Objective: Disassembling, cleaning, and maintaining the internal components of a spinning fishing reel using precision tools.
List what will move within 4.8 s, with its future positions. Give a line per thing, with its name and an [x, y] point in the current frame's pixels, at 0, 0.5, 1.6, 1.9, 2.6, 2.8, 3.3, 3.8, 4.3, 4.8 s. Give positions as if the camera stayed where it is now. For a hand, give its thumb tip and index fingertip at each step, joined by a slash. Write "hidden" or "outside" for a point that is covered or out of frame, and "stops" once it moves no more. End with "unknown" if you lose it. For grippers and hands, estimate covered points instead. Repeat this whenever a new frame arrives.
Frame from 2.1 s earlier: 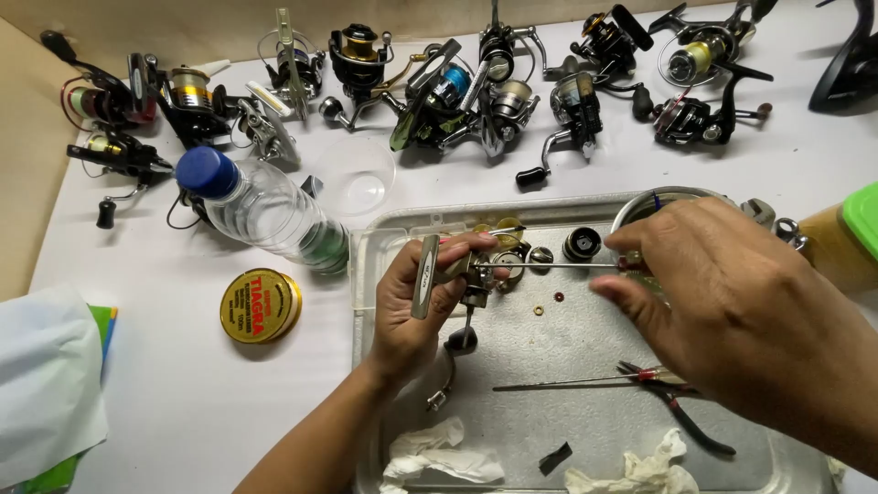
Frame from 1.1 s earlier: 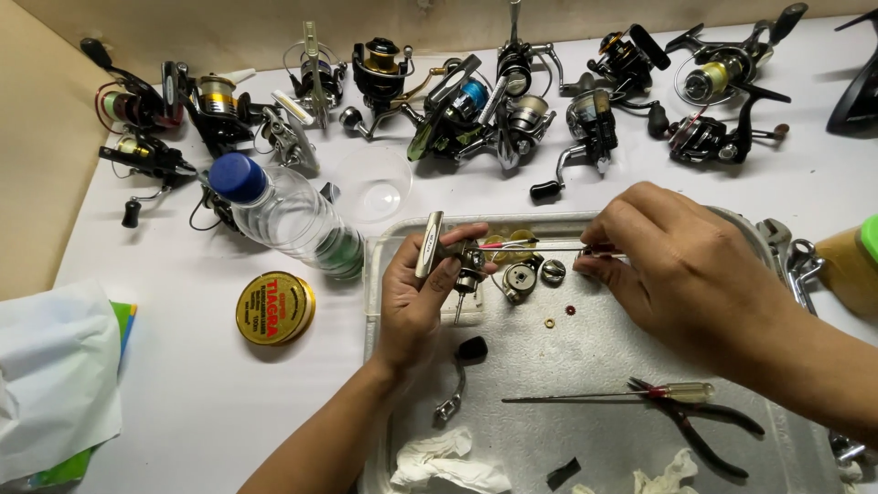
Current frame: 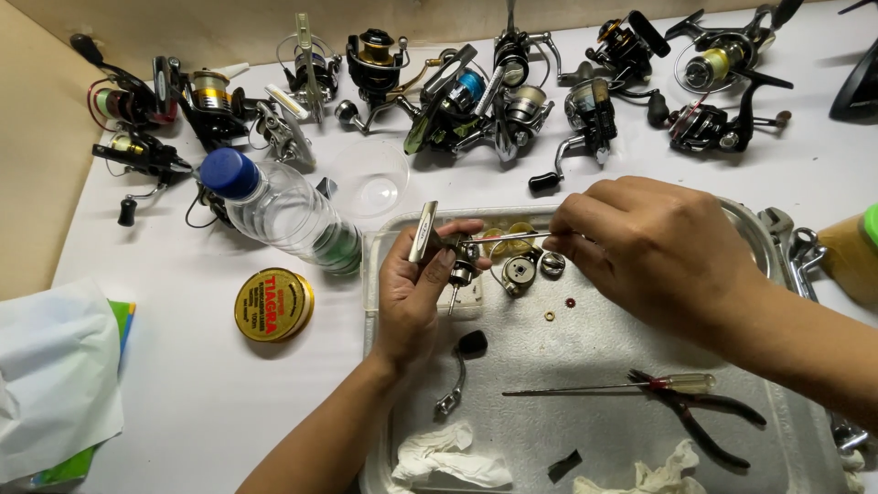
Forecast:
gold spinning reel body: [454, 251] [452, 250] [452, 251] [450, 251] [450, 253] [451, 253] [374, 242] [393, 241] [432, 241] [461, 252]
flat screwdriver with red and clear handle: [551, 235] [545, 232] [522, 236] [519, 236] [490, 197] [494, 199] [482, 236] [505, 228] [549, 390] [540, 415]
left hand: [451, 253]/[463, 229] [448, 252]/[460, 228] [447, 251]/[456, 228] [446, 251]/[455, 228] [449, 250]/[450, 239] [450, 246]/[448, 247] [364, 240]/[360, 226] [382, 239]/[380, 223] [426, 240]/[431, 228] [459, 255]/[457, 235]
right hand: [555, 240]/[567, 233] [543, 232]/[559, 230] [521, 231]/[540, 230] [523, 235]/[537, 232] [453, 239]/[458, 240] [458, 235]/[456, 234] [481, 267]/[483, 267] [498, 254]/[503, 249] [566, 378]/[573, 375] [546, 407]/[559, 393]

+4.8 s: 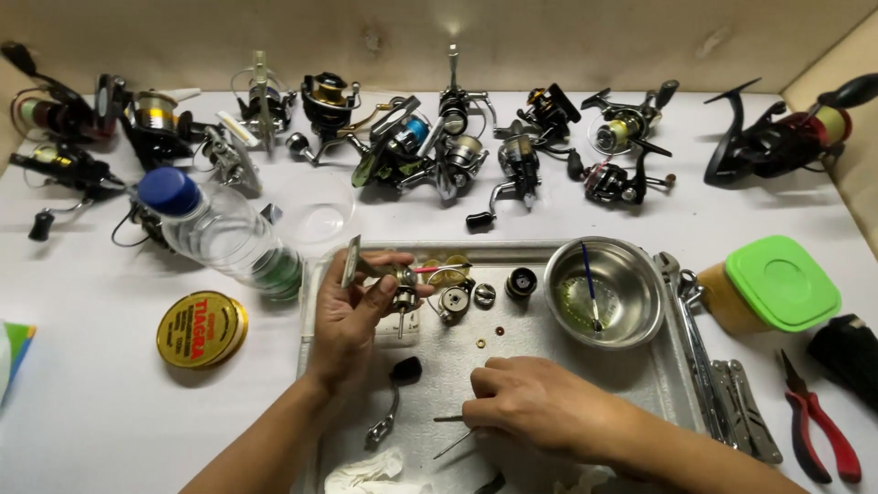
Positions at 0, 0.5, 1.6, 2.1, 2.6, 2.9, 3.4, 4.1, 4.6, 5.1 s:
gold spinning reel body: [394, 279] [398, 283] [453, 356] [450, 355] [426, 315] [425, 310] [425, 307] [419, 301] [425, 301] [426, 317]
flat screwdriver with red and clear handle: [464, 438] [466, 439] [471, 398] [471, 398] [479, 410] [481, 411] [486, 410] [486, 405] [498, 397] [557, 310]
left hand: [392, 281]/[391, 263] [398, 286]/[405, 264] [449, 352]/[454, 322] [447, 339]/[455, 328] [418, 298]/[444, 292] [416, 294]/[443, 295] [414, 292]/[436, 286] [404, 289]/[418, 275] [410, 298]/[411, 282] [422, 327]/[406, 310]
right hand: [471, 431]/[483, 417] [468, 438]/[478, 420] [461, 384]/[461, 342] [462, 377]/[461, 339] [489, 394]/[497, 390] [493, 401]/[503, 401] [503, 394]/[510, 395] [505, 381]/[493, 384] [516, 408]/[510, 391] [520, 346]/[525, 338]

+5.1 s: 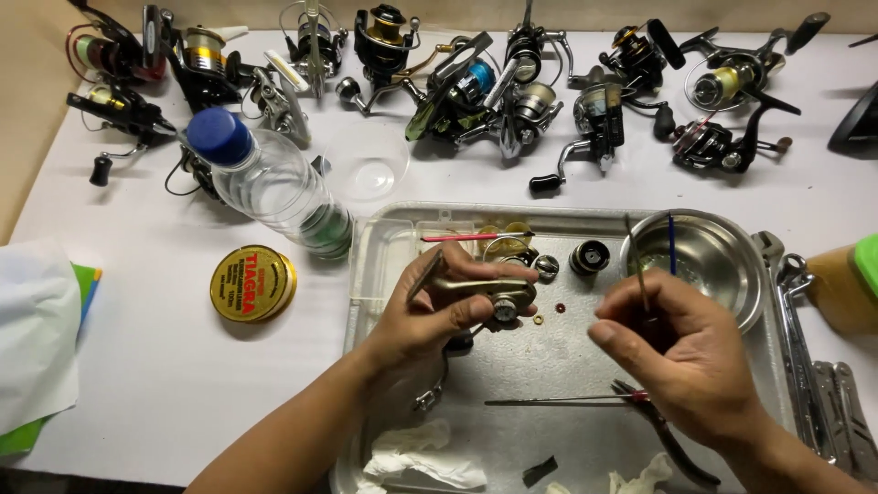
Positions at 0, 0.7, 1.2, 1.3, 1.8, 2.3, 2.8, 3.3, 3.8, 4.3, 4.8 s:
gold spinning reel body: [494, 294] [528, 345] [530, 349] [530, 349] [534, 352] [533, 357] [536, 356] [484, 277] [466, 255] [483, 265] [482, 268]
flat screwdriver with red and clear handle: [645, 295] [588, 319] [590, 316] [590, 317] [583, 341] [579, 341] [582, 333] [598, 273] [565, 363] [583, 340] [582, 333]
left hand: [490, 306]/[471, 283] [532, 372]/[522, 347] [538, 381]/[515, 351] [540, 379]/[517, 349] [540, 372]/[519, 344] [551, 386]/[542, 320] [548, 387]/[544, 328] [489, 295]/[494, 246] [465, 264]/[478, 227] [476, 270]/[496, 243] [471, 266]/[488, 246]
right hand: [595, 331]/[601, 323] [550, 361]/[562, 338] [552, 361]/[558, 329] [554, 358]/[557, 326] [547, 382]/[556, 353] [544, 369]/[554, 343] [550, 366]/[558, 346] [612, 288]/[575, 282] [581, 364]/[602, 370] [617, 353]/[600, 335] [609, 344]/[596, 333]

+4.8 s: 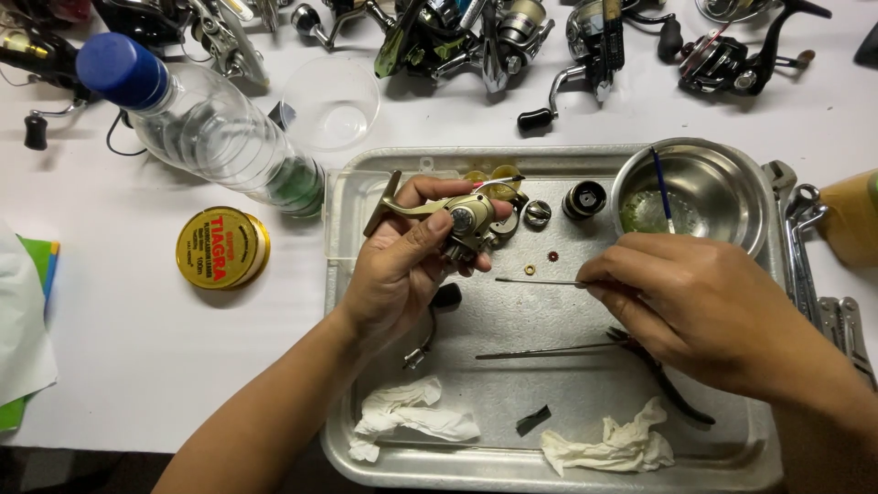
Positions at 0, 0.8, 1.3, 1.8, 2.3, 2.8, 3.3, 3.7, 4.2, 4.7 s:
gold spinning reel body: [461, 220] [472, 244] [474, 243] [473, 241] [473, 243] [474, 254] [474, 256] [472, 246] [479, 264] [485, 267]
flat screwdriver with red and clear handle: [573, 284] [583, 263] [582, 262] [589, 262] [591, 261] [592, 262] [591, 263] [604, 248] [595, 267] [591, 267]
left hand: [448, 218]/[468, 194] [454, 234]/[477, 217] [453, 232]/[479, 217] [456, 237]/[484, 214] [460, 249]/[481, 217] [467, 267]/[469, 234] [462, 268]/[457, 239] [471, 263]/[470, 230] [478, 280]/[474, 258] [489, 285]/[488, 260]
right hand: [603, 293]/[589, 283] [611, 268]/[594, 255] [608, 268]/[596, 261] [613, 266]/[605, 257] [617, 267]/[601, 253] [616, 267]/[601, 253] [613, 271]/[599, 257] [622, 254]/[616, 245] [621, 270]/[609, 256] [617, 271]/[601, 258]

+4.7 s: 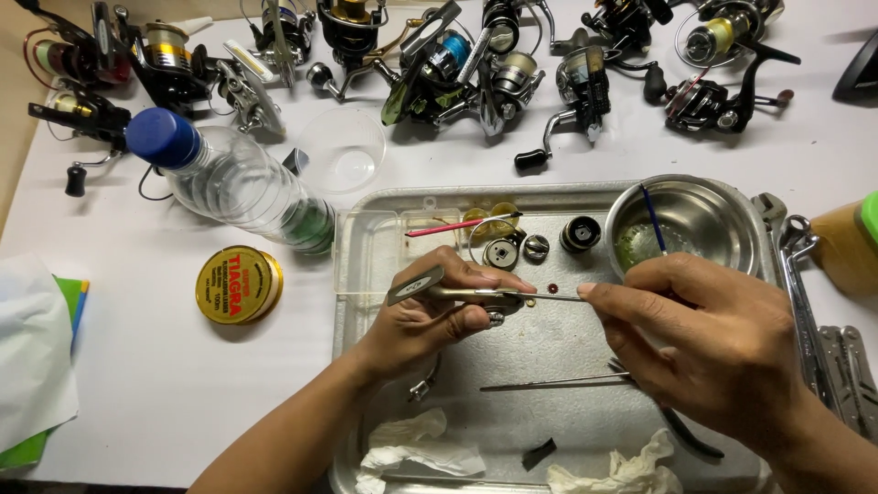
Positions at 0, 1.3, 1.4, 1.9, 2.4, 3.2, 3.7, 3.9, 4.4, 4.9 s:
gold spinning reel body: [480, 299] [513, 317] [513, 317] [512, 323] [516, 317] [519, 310] [499, 287] [491, 280] stops
flat screwdriver with red and clear handle: [580, 298] [568, 312] [569, 312] [560, 319] [561, 307] [574, 304] [611, 251] [599, 245] [591, 245] [589, 248]
reel side cover, gold with black interior: hidden hidden hidden hidden hidden [533, 311] [579, 297] [576, 292] [581, 294] [588, 300]
left hand: [485, 316]/[483, 293] [506, 308]/[513, 295] [508, 308]/[526, 288] [506, 301]/[517, 287] [503, 297]/[506, 286] [501, 311]/[506, 297] [481, 274]/[478, 273] [474, 271]/[467, 265] [468, 268]/[462, 262] [465, 270]/[464, 266]
right hand: [605, 302]/[589, 289] [537, 327]/[536, 303] [539, 328]/[537, 304] [536, 334]/[531, 308] [542, 323]/[540, 309] [549, 318]/[550, 299] [606, 298]/[581, 284] [600, 297]/[573, 277] [601, 298]/[567, 275] [610, 296]/[570, 288]

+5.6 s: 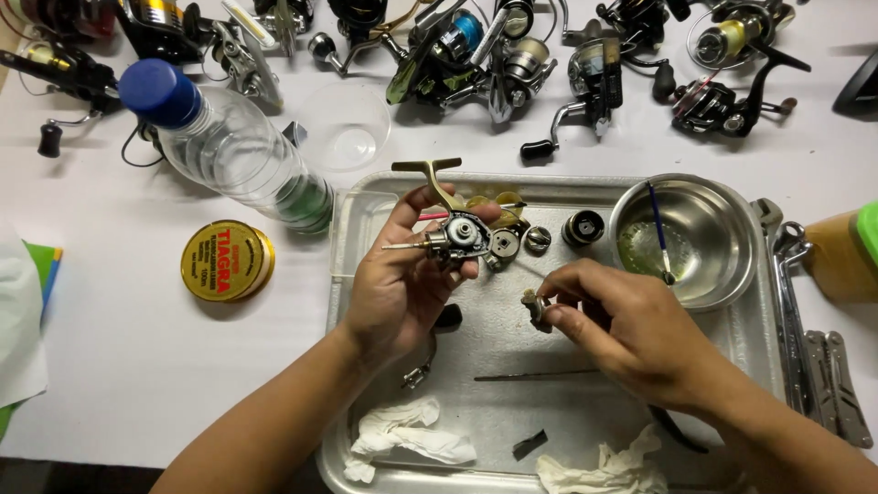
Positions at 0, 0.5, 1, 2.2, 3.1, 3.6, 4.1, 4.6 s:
gold spinning reel body: [460, 232] [462, 235] [465, 233] [474, 243] [529, 328] [535, 315] [536, 304] [540, 304]
flat screwdriver with red and clear handle: [551, 281] [530, 321] [519, 397] [535, 407] [566, 396] stops
left hand: [448, 236]/[448, 192] [448, 233]/[448, 198] [451, 238]/[444, 208] [459, 241]/[458, 209] [503, 306]/[527, 286] [505, 308]/[540, 277] [517, 314]/[537, 268] [530, 329]/[539, 280]
right hand: [552, 316]/[542, 304] [531, 329]/[544, 309] [539, 392]/[547, 387] [552, 400]/[563, 401] [529, 367]/[531, 304] [537, 344]/[541, 304] [545, 316]/[548, 299] [550, 311]/[560, 304]

